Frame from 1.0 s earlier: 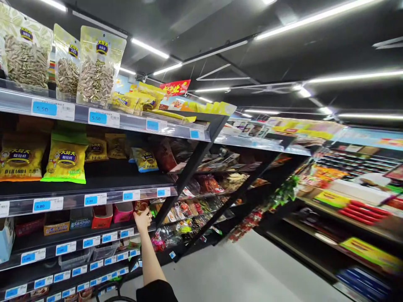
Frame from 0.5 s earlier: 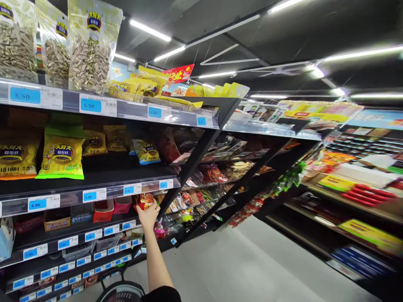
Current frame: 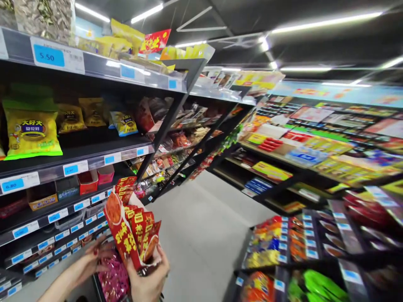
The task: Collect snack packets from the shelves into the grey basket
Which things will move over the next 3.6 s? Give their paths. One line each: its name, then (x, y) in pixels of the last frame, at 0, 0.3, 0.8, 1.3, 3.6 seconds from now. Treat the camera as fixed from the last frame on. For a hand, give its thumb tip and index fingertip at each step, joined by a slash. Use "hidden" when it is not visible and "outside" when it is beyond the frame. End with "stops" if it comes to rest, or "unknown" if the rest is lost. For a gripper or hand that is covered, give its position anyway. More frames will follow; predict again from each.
red snack display box: (131, 226) (102, 258) (83, 258) (80, 261) hidden
red snack packet: hidden (111, 290) (88, 296) outside hidden
left hand: (96, 251)/(108, 239) (89, 243)/(98, 247) (71, 249)/(90, 254) (68, 249)/(83, 255) unknown
right hand: (130, 255)/(156, 246) outside/(128, 282) (105, 281)/(106, 282) (119, 261)/(113, 265) (89, 293)/(92, 280)

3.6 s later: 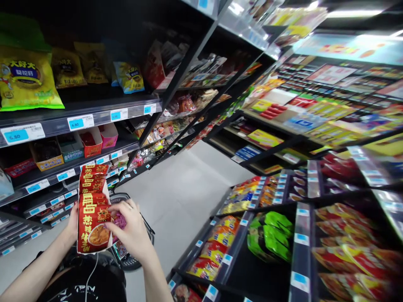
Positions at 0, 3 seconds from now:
right hand: (107, 223)/(109, 214) (141, 206)/(139, 209)

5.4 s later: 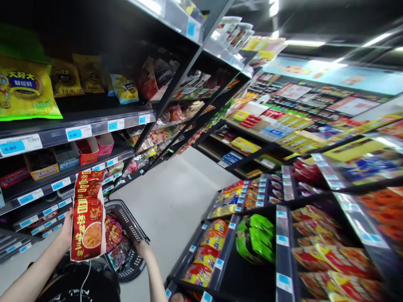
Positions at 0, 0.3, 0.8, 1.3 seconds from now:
red snack packet: (89, 229) (92, 231) (92, 231) (109, 217)
right hand: (132, 224)/(134, 231) (118, 219)/(117, 215) (106, 217)/(102, 214) (130, 202)/(131, 204)

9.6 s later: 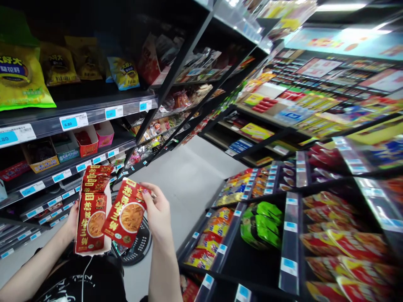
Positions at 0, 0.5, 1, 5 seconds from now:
red snack packet: (127, 212) (118, 215) hidden hidden
right hand: (144, 190)/(142, 186) (140, 196)/(140, 199) (100, 206)/(99, 194) (159, 193)/(156, 196)

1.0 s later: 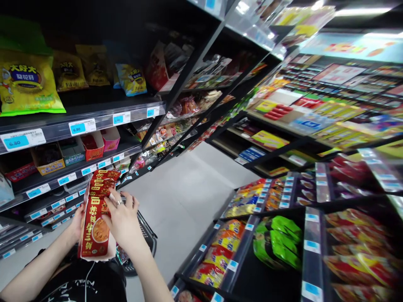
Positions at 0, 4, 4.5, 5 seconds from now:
red snack packet: hidden (145, 223) (121, 223) hidden
right hand: (105, 213)/(104, 200) (166, 203)/(163, 206) (144, 218)/(144, 214) (108, 215)/(105, 204)

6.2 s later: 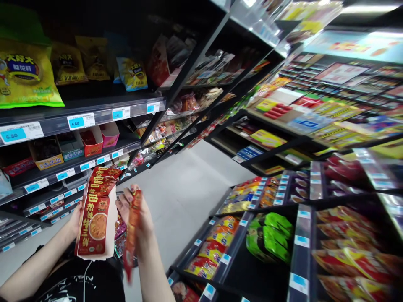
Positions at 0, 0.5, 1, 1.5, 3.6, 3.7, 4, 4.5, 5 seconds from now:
red snack packet: (132, 232) (143, 220) (119, 220) hidden hidden hidden hidden hidden hidden
right hand: (134, 190)/(131, 193) (165, 196)/(159, 198) (136, 199)/(137, 201) (99, 204)/(99, 198) (103, 202)/(102, 200) (98, 204)/(98, 197) (100, 206)/(98, 198) (97, 216)/(95, 202) (101, 209)/(101, 205)

